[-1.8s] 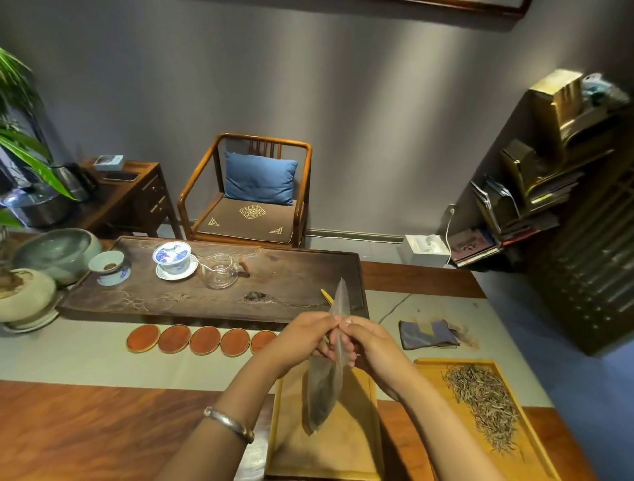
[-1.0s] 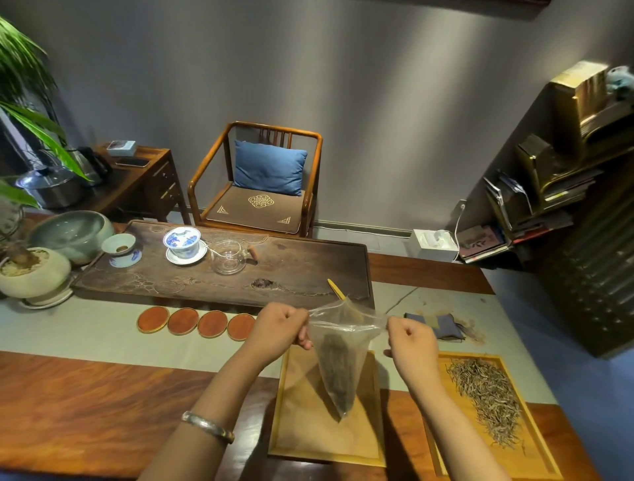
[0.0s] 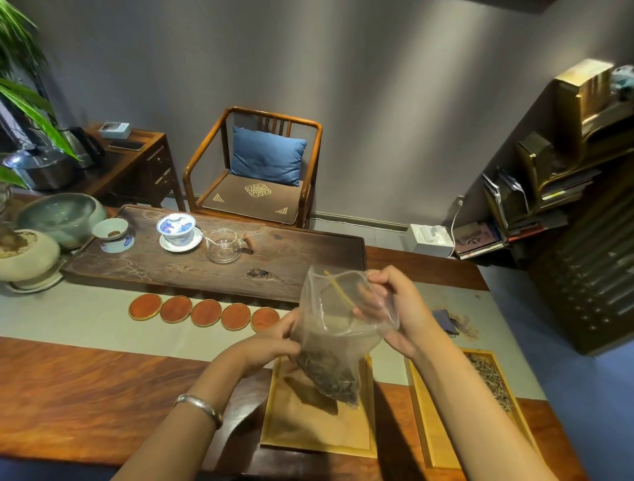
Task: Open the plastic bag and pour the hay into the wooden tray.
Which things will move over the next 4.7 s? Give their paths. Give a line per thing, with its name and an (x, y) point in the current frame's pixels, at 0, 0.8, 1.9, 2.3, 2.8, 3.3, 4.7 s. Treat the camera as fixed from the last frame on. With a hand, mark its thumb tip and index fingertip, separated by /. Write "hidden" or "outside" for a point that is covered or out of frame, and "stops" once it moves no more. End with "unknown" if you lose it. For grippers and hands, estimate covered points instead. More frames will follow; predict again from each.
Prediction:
clear plastic bag: (339, 332) (321, 349) (313, 403) (316, 394) (323, 381) (325, 371) (335, 376)
bunch of hay (dried tea leaves): (330, 372) (313, 399) (312, 425) (314, 404) (320, 380) (322, 373) (324, 402)
left hand: (299, 358)/(320, 311) (313, 381)/(316, 371) (295, 442)/(303, 420) (297, 428)/(305, 398) (298, 403)/(308, 373) (302, 376)/(305, 358) (298, 361)/(302, 348)
right hand: (366, 277)/(382, 295) (337, 406)/(335, 397) (339, 427)/(338, 456) (351, 417)/(350, 438) (363, 402)/(358, 408) (372, 382)/(363, 392) (377, 374)/(374, 382)

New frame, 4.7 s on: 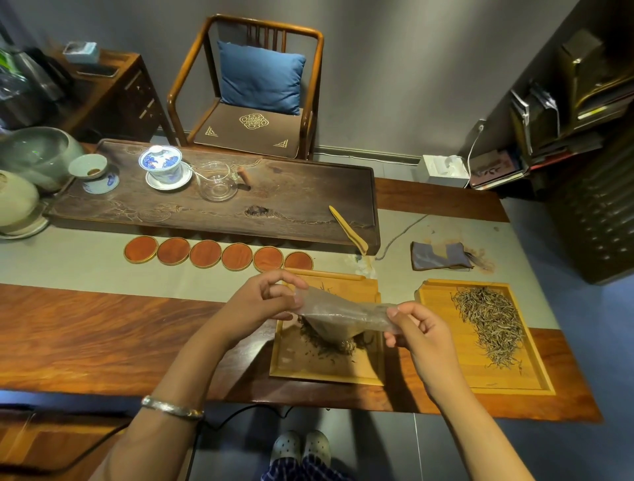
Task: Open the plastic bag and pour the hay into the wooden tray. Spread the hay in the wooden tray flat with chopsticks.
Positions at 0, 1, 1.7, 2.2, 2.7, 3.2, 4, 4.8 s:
clear plastic bag: (342, 316) (337, 323) (332, 334) (247, 313) (196, 325) (201, 323) stops
bamboo tongs (chopsticks): (350, 230) (350, 230) (350, 230) (350, 230) (350, 230) (350, 230) (345, 241) (346, 330)
left hand: (302, 300)/(306, 287) (292, 343)/(294, 306) (300, 328)/(303, 332) (213, 296)/(216, 298) (171, 309)/(173, 312) (198, 260)/(202, 257) (283, 293)/(282, 288) (283, 293)/(282, 277)
right hand: (389, 311)/(385, 320) (386, 350)/(387, 362) (367, 338)/(364, 345) (290, 300)/(289, 308) (234, 318)/(237, 326) (285, 260)/(291, 268) (358, 237)/(347, 228) (348, 350)/(356, 344)

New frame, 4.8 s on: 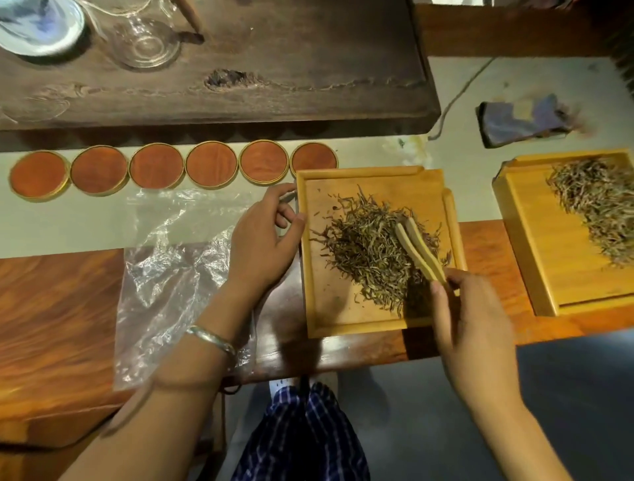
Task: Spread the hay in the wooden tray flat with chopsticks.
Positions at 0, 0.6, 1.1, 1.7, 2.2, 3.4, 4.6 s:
bamboo tongs (chopsticks): (426, 258) (392, 273) (369, 301) (382, 297) (418, 298) (407, 292) (355, 296)
bunch of hay (dried tea leaves): (374, 250) (373, 251) (365, 252) (364, 255) stops
right hand: (435, 288)/(440, 276) (401, 294)/(412, 291) (382, 324)/(391, 313) (394, 320)/(401, 312) (427, 325)/(435, 315) (419, 315)/(426, 306) (369, 318)/(378, 310)

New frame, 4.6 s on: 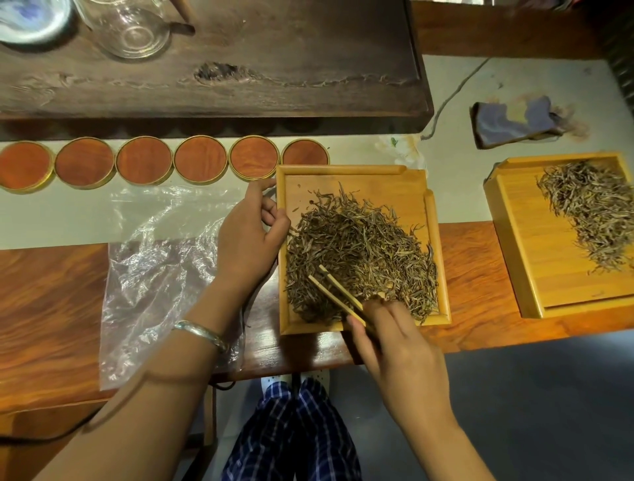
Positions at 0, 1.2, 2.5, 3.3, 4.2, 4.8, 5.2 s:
bamboo tongs (chopsticks): (342, 296) (384, 290) (334, 223) (342, 271) (396, 232) (412, 224) (422, 226)
bunch of hay (dried tea leaves): (355, 258) (356, 259) (343, 246) (353, 248) (345, 251) (349, 250) (350, 252)
right hand: (354, 318)/(364, 309) (392, 314)/(401, 307) (341, 238)/(356, 239) (353, 291)/(364, 288) (400, 247)/(414, 242) (415, 240)/(430, 241) (424, 240)/(438, 248)

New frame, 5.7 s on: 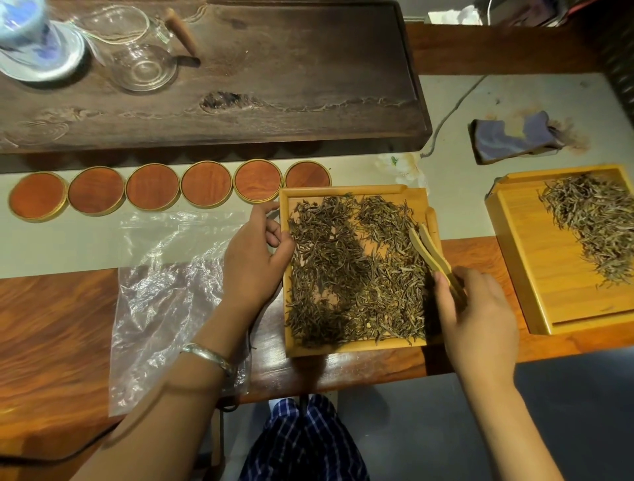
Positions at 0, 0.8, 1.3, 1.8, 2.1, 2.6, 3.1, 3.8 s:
bamboo tongs (chopsticks): (436, 259) (401, 249) (371, 275) (380, 280) (382, 264) (356, 237) (328, 225) (413, 237)
right hand: (438, 277)/(452, 276) (405, 264)/(418, 260) (378, 293)/(388, 285) (387, 301)/(397, 291) (390, 283)/(400, 277) (363, 254)/(376, 251) (337, 240)/(351, 238) (418, 253)/(430, 246)

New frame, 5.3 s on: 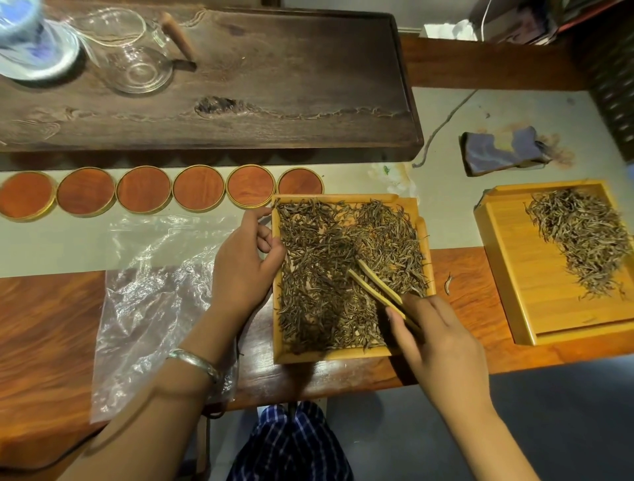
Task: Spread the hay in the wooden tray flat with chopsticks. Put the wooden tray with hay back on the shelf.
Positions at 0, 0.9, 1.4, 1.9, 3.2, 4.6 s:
square wooden tray: (354, 277) (354, 277) (354, 277) (354, 277) (355, 266) (339, 256)
bamboo tongs (chopsticks): (381, 292) (404, 184) (357, 118) (356, 129) stops
bunch of hay (dried tea leaves): (349, 276) (350, 275) (350, 275) (350, 275) (354, 266) (335, 255)
left hand: (278, 240)/(274, 212) (278, 241)/(274, 213) (279, 240)/(274, 212) (279, 240)/(274, 212) (277, 220)/(281, 197) (222, 193)/(221, 163)
right hand: (392, 313)/(401, 302) (411, 197)/(413, 203) (354, 118)/(364, 120) (426, 163)/(427, 169) (442, 256)/(419, 278) (481, 233)/(437, 259)

